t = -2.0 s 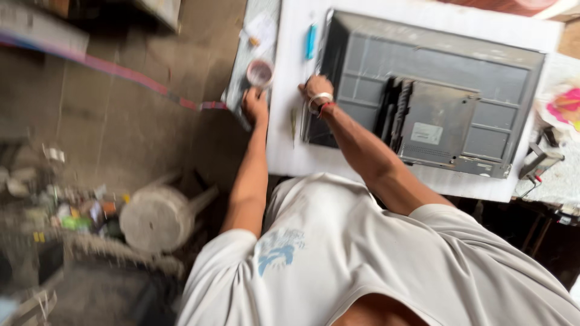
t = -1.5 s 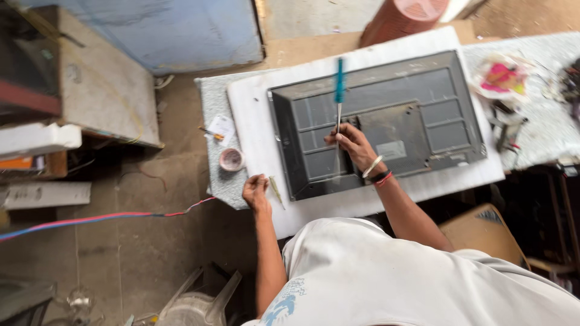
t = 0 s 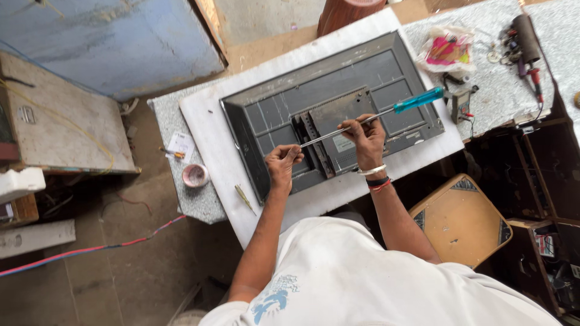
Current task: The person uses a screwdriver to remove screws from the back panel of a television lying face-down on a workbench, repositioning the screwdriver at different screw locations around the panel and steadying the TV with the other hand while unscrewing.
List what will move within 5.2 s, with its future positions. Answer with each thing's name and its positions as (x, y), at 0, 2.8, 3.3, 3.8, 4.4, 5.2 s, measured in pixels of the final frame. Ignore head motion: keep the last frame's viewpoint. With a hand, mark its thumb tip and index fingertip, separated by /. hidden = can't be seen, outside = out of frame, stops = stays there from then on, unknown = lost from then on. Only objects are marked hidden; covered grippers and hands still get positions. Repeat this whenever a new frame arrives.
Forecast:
long screwdriver with blue handle: (381, 114) hidden hidden (310, 104) stops
left hand: (297, 147)/(297, 148) (305, 120)/(309, 112) (304, 121)/(308, 111) (307, 131)/(307, 111) (318, 132)/(305, 111) (315, 132)/(305, 113)

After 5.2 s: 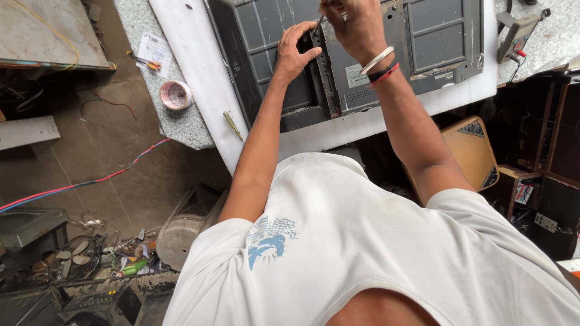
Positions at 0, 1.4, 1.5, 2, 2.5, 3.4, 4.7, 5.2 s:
long screwdriver with blue handle: (324, 13) outside outside outside outside (337, 12) (341, 19) outside
left hand: (325, 50)/(316, 21) (323, 47)/(314, 18) (322, 46)/(314, 18) (320, 47)/(312, 19) (316, 46)/(309, 21) (313, 45)/(305, 22) (319, 46)/(310, 18) (321, 46)/(314, 20)
right hand: (324, 5)/(326, 0) (324, 11)/outside (323, 7)/outside (322, 11)/outside (319, 10)/(324, 4) (323, 26)/outside (318, 19)/outside outside

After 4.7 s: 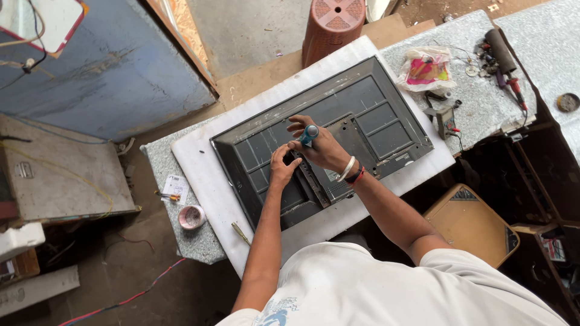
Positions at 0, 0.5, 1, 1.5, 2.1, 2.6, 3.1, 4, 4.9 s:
long screwdriver with blue handle: (306, 140) (306, 127) (297, 130) (325, 136) (324, 139) (317, 146) (330, 147) (333, 152) (347, 145)
left hand: (302, 160)/(291, 144) (303, 160)/(294, 144) (303, 159)/(294, 143) (244, 196)/(239, 190) (193, 228)/(187, 226) unknown
right hand: (290, 144)/(291, 120) (292, 127)/(290, 122) (298, 134)/(293, 130) (324, 131)/(318, 124) (334, 116)/(322, 116) (331, 123)/(320, 125) (345, 124)/(334, 126) (346, 130)/(337, 130) (367, 129)/(356, 123)

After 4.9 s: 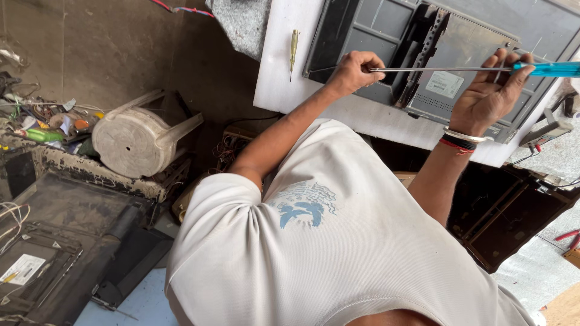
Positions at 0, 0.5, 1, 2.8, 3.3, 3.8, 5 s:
long screwdriver with blue handle: (485, 69) (478, 71) (468, 94) hidden hidden (425, 91) (465, 84)
left hand: (384, 75)/(380, 72) (379, 72)/(374, 69) (371, 82)/(373, 77) unknown
right hand: (531, 76)/(527, 57) (527, 78)/(522, 62) (512, 108)/(508, 99) unknown

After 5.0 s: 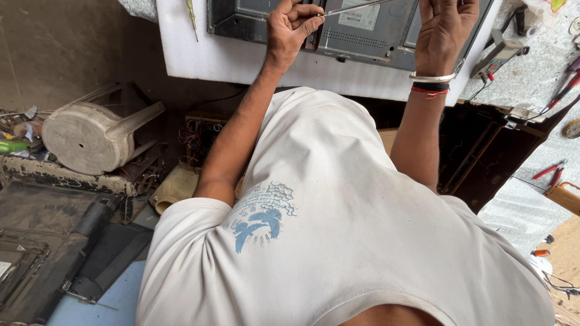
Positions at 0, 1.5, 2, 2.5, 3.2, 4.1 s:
long screwdriver with blue handle: (376, 3) (376, 2) (373, 5) (366, 7) (354, 11) (337, 15)
left hand: (318, 21)/outside (322, 20)/outside (320, 24)/outside (304, 12)/(307, 2) (313, 30)/(314, 17) (304, 28)/(323, 1)
right hand: outside outside outside/(445, 9) outside/(446, 16) outside/(450, 20) (444, 7)/(447, 28)

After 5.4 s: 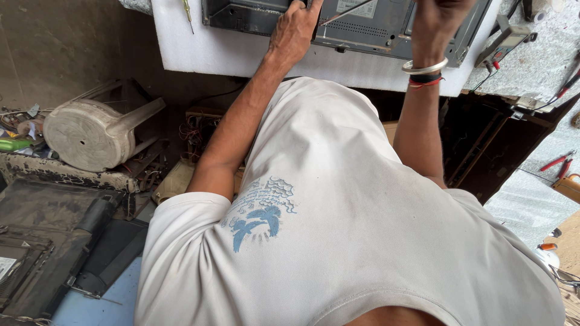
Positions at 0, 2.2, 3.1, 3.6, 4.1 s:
long screwdriver with blue handle: (361, 5) hidden outside outside outside
left hand: (304, 16)/outside (313, 24)/outside (303, 25)/(304, 22) (306, 22)/(304, 18) outside

